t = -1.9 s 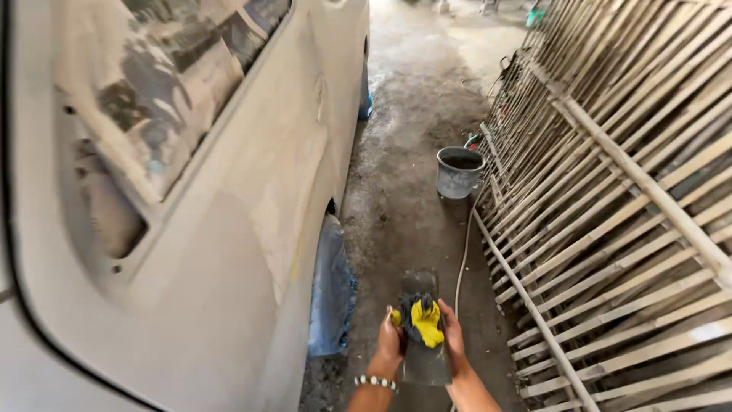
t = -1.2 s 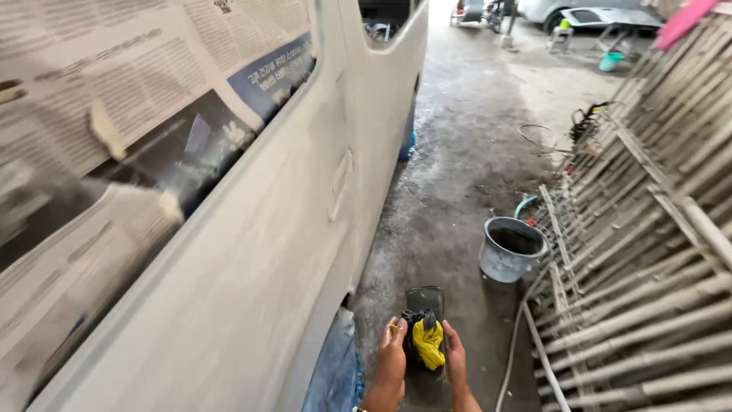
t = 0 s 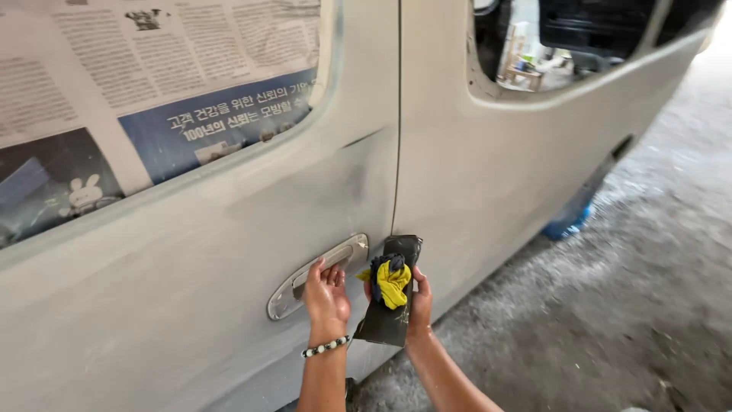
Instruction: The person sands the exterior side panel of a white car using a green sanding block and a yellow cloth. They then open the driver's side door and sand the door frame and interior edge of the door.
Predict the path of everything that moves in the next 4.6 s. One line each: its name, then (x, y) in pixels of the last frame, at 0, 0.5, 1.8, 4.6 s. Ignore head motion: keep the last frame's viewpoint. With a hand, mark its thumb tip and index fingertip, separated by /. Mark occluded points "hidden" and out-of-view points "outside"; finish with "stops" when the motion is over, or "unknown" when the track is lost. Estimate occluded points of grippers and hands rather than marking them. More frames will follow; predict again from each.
green sanding block with dark sandpaper: (391, 293) (444, 278) (406, 362) (269, 381)
yellow and gray cloth: (390, 282) (441, 270) (399, 362) outside
white car door with newspaper-covered window: (212, 223) (219, 258) outside outside
left hand: (319, 260)/(323, 257) (341, 277)/(338, 285) outside outside
right hand: (415, 264)/(383, 260) (465, 256)/(434, 255) (404, 329)/(385, 354) (267, 373)/(260, 366)

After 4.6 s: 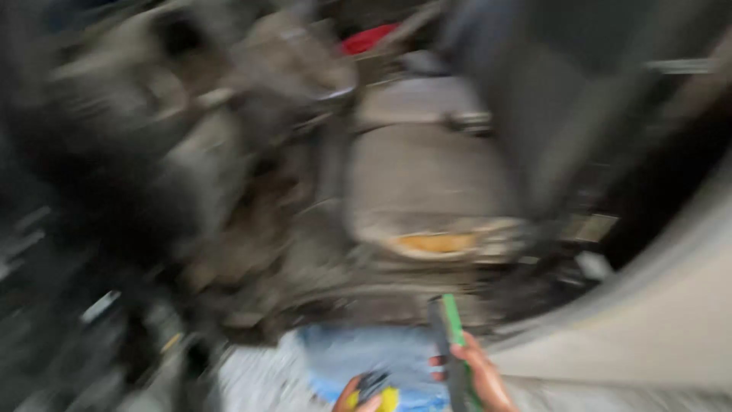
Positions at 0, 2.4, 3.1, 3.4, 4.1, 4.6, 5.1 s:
green sanding block with dark sandpaper: (453, 353) (559, 399) outside outside outside outside outside
yellow and gray cloth: (376, 393) (519, 410) outside outside outside outside outside
left hand: (370, 399)/(371, 376) outside/(532, 405) outside outside outside outside outside
right hand: (456, 347)/(447, 332) (575, 406)/(558, 380) outside outside outside outside outside

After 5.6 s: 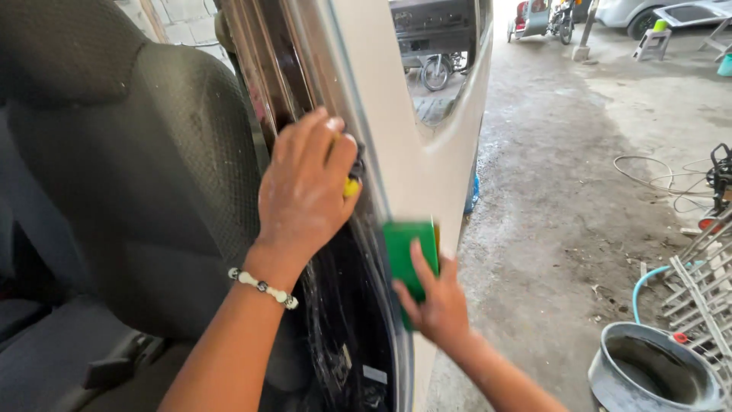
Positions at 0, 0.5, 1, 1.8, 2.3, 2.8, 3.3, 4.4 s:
green sanding block with dark sandpaper: (412, 272) (420, 309) (427, 340) (417, 293) (416, 236) (396, 209) (378, 186) (345, 131)
yellow and gray cloth: (353, 175) (367, 187) (372, 182) (373, 183) (368, 194) (351, 168) (331, 163) (313, 163)
left hand: (353, 173)/(347, 133) (362, 191)/(362, 144) (367, 192)/(365, 151) (376, 191)/(371, 147) (371, 196)/(366, 156) (361, 178)/(352, 142) (341, 166)/(327, 133) (322, 166)/(304, 134)
right hand: (394, 267)/(412, 219) (404, 309)/(421, 269) (410, 352)/(434, 315) (398, 299)/(418, 249) (391, 261)/(408, 212) (373, 235)/(393, 180) (361, 199)/(384, 138) (315, 126)/(330, 50)

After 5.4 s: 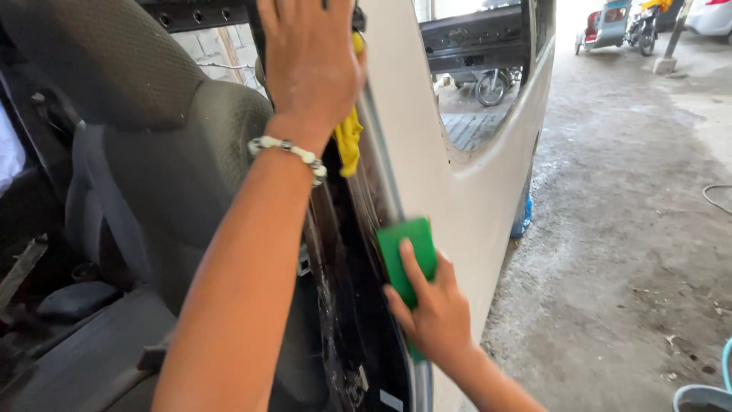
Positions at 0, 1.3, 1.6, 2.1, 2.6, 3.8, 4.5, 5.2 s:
green sanding block with dark sandpaper: (409, 284) (436, 264) (411, 167) (422, 210) (433, 295) (437, 402) (438, 373) (435, 408)
yellow and gray cloth: hidden (398, 219) (390, 208) (388, 206) (389, 199) (408, 285) stops
right hand: (387, 280)/(405, 230) (413, 271)/(428, 220) (407, 185)/(412, 115) (407, 227)/(423, 169) (416, 312)/(432, 271) (418, 402)/(438, 372) (425, 387)/(442, 360) (422, 403)/(437, 376)

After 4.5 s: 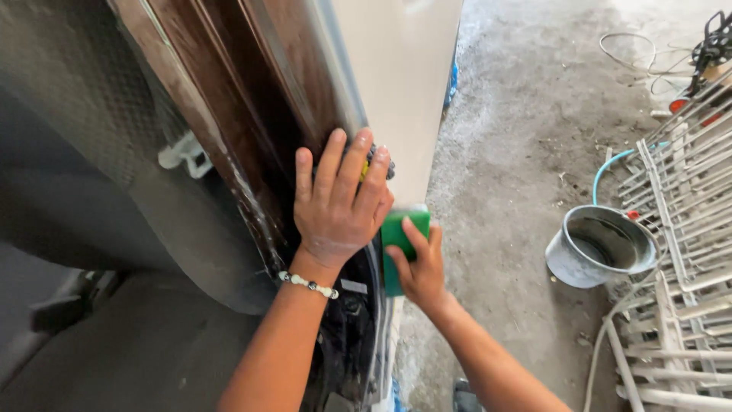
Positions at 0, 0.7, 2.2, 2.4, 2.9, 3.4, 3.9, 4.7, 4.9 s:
green sanding block with dark sandpaper: (405, 248) (406, 279) (405, 287) (403, 229) (406, 249) (436, 383) (472, 408) (448, 377) (437, 366)
yellow and gray cloth: (375, 167) (375, 169) (368, 169) (371, 178) (379, 172) (382, 173) (396, 248) (415, 339) (407, 337)
left hand: (380, 176)/(384, 151) (379, 175)/(383, 149) (374, 177)/(375, 152) (376, 184)/(378, 158) (380, 180)/(388, 156) (389, 182)/(380, 184) (395, 280)/(390, 279) (426, 330)/(412, 309) (421, 330)/(412, 316)
right hand: (393, 264)/(408, 236) (392, 278)/(405, 252) (391, 282)/(404, 256) (382, 239)/(399, 210) (394, 255)/(411, 228) (415, 372)/(435, 332) (451, 394)/(481, 353) (456, 339)/(424, 335) (445, 334)/(417, 332)

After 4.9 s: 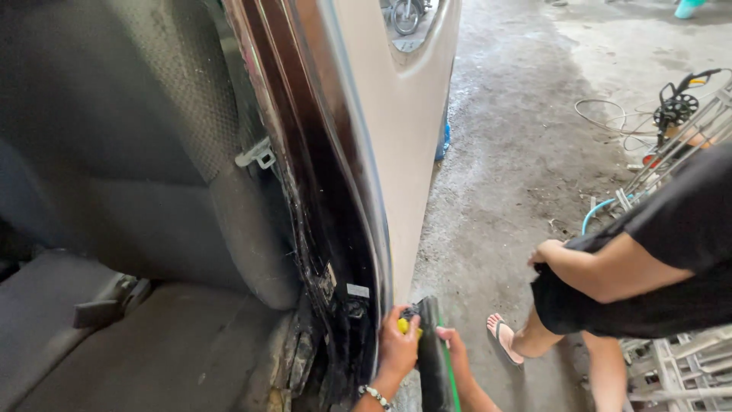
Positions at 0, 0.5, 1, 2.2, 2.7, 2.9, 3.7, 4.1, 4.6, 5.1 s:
green sanding block with dark sandpaper: (436, 357) (421, 350) (374, 208) (370, 175) (380, 193) (377, 176) (397, 242) (399, 256) (399, 294) (402, 295)
yellow and gray cloth: (408, 323) (417, 283) (369, 97) (384, 87) (388, 88) (391, 87) (395, 94) (395, 98) (397, 132) (398, 190)
left hand: (421, 316)/(412, 305) (423, 278)/(417, 264) (371, 108)/(371, 78) (395, 89)/(390, 63) (398, 92)/(396, 65) (403, 92)/(399, 65) (405, 92)/(402, 70) (403, 97)/(402, 74) (401, 139)/(401, 112) (403, 200)/(397, 181)
right hand: (442, 327)/(417, 328) (425, 298)/(408, 298) (365, 216)/(388, 173) (362, 198)/(382, 153) (367, 217)/(389, 173) (366, 206)/(387, 162) (382, 250)/(402, 215) (386, 267)/(405, 234) (391, 305)/(408, 276) (392, 307)/(410, 278)

